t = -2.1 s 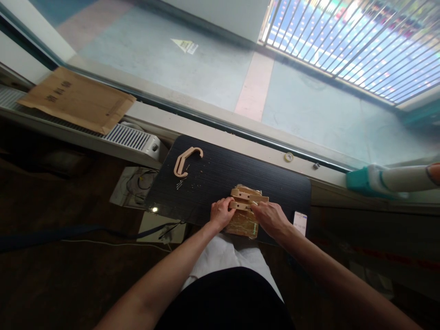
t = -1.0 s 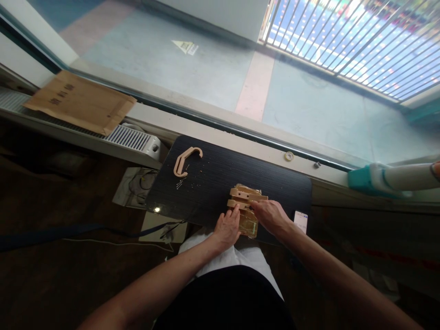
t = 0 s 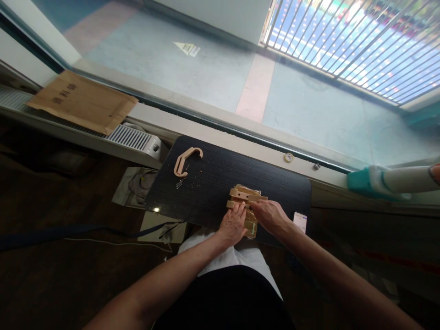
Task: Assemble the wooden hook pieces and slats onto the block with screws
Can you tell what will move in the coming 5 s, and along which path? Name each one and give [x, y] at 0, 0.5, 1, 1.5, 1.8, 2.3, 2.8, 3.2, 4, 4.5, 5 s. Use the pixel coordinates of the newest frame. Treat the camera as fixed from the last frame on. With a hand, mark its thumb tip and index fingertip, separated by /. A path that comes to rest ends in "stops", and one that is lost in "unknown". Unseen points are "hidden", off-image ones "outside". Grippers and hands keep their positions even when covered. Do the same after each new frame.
left hand: [247, 229]/[248, 209] [249, 230]/[249, 210] [241, 217]/[245, 207] [241, 214]/[244, 206] [239, 213]/[242, 204] [237, 207]/[239, 207] stops

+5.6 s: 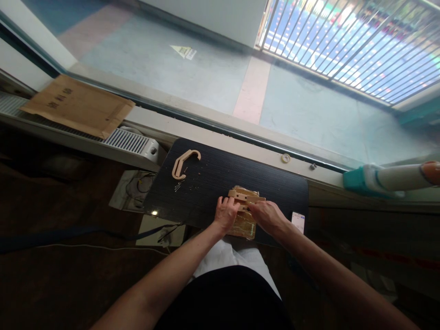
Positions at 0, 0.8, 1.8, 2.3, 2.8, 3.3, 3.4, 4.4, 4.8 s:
tape-wrapped block with wooden hooks: [243, 213] [241, 216] hidden [243, 213] [244, 213] [243, 213] [244, 213] [241, 156] [236, 160]
black-handled screwdriver: [248, 209] hidden hidden hidden hidden hidden hidden [286, 171] [277, 180]
left hand: [236, 206]/[238, 208] [227, 212]/[231, 198] unknown
right hand: [254, 210]/[251, 211] [252, 209]/[250, 212] [253, 209]/[250, 211] [255, 206]/[252, 210] [256, 208]/[252, 210] [257, 207]/[252, 208] [258, 206]/[253, 208] [297, 186]/[286, 175] [289, 196]/[275, 186]

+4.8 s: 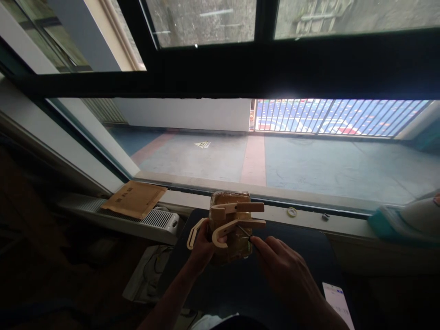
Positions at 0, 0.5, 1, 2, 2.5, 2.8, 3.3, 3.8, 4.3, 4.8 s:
tape-wrapped block with wooden hooks: [231, 225] [228, 223] [224, 220] [225, 220] [235, 227] [243, 235] stops
black-handled screwdriver: [252, 238] [250, 238] [249, 236] [250, 236] [273, 228] [283, 214] [276, 216] [275, 216] [271, 219] [274, 213]
left hand: [225, 237]/[217, 221] [221, 238]/[214, 217] [220, 234]/[211, 212] [221, 236]/[210, 214] [229, 234]/[221, 222] [236, 242]/[227, 226] [238, 245]/[226, 223] [239, 245]/[224, 223] [237, 235]/[224, 220] [238, 238]/[226, 221]
right hand: [262, 251]/[252, 243] [263, 253]/[252, 242] [259, 251]/[250, 237] [259, 252]/[249, 237] [276, 238]/[271, 228] [271, 219]/[273, 210] [264, 220]/[264, 214] [262, 220]/[261, 216] [260, 226]/[261, 223] [256, 227]/[261, 220]

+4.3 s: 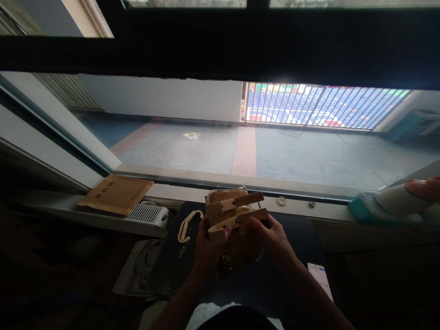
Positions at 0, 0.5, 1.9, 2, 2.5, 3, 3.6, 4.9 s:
tape-wrapped block with wooden hooks: [233, 230] [235, 230] [231, 230] [231, 230] [213, 217] [211, 216] [212, 218] [209, 206]
black-handled screwdriver: [263, 210] [266, 203] [262, 210] [263, 211] [277, 225] [241, 240] [244, 243] [241, 230]
left hand: [229, 227]/[215, 212] [230, 230]/[217, 214] [227, 228]/[217, 218] [227, 227]/[217, 218] [214, 221]/[200, 209] [216, 223]/[198, 206] [216, 225]/[198, 209] [215, 219]/[190, 198]
right hand: [252, 217]/[252, 214] [248, 218]/[252, 211] [255, 220]/[252, 212] [255, 219]/[252, 211] [272, 237]/[270, 230] [253, 249]/[242, 240] [254, 255]/[242, 243] [248, 238]/[239, 229]

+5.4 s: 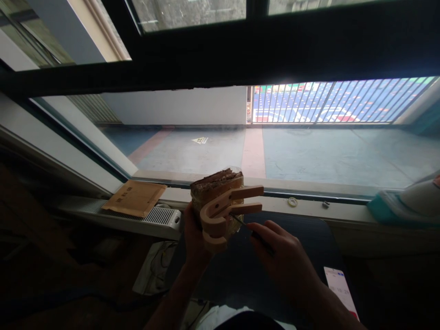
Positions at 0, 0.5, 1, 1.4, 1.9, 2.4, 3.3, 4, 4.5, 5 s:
tape-wrapped block with wooden hooks: [219, 207] [219, 211] [216, 207] [218, 209] [219, 209] [221, 210] [221, 212] [219, 209] [215, 195] [216, 194]
black-handled screwdriver: [251, 231] [249, 230] [255, 228] [251, 230] [251, 232] [252, 234] [252, 231] [251, 229] [254, 220] [252, 222]
left hand: [225, 218]/[198, 200] [227, 219]/[203, 203] [224, 215]/[201, 200] [224, 215]/[204, 202] [224, 216]/[204, 202] [226, 218]/[207, 203] [227, 219]/[207, 204] [225, 216]/[205, 202] [225, 204]/[200, 183] [224, 206]/[201, 185]
right hand: [256, 237]/[245, 229] [258, 238]/[247, 231] [267, 241]/[253, 228] [267, 245]/[254, 231] [268, 245]/[252, 233] [270, 247]/[254, 235] [272, 246]/[255, 238] [267, 243]/[253, 231] [271, 237]/[256, 225] [274, 241]/[256, 227]

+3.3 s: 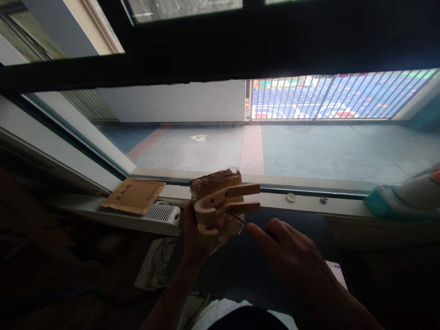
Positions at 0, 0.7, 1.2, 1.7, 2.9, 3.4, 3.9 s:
tape-wrapped block with wooden hooks: [218, 207] [215, 204] [211, 190] [213, 189] [208, 196] [209, 195] hidden
black-handled screwdriver: [248, 225] [247, 224] [249, 214] [247, 216] [243, 223] [249, 228] [253, 225]
left hand: [224, 214]/[204, 199] [222, 211]/[202, 197] [221, 199]/[196, 178] [221, 201]/[198, 180] [218, 206]/[191, 188] [219, 208]/[192, 190] unknown
right hand: [268, 240]/[251, 232] [263, 236]/[249, 225] [266, 231]/[252, 219] [269, 234]/[251, 220] [264, 240]/[245, 224] [260, 240]/[245, 223] [260, 237]/[246, 221]

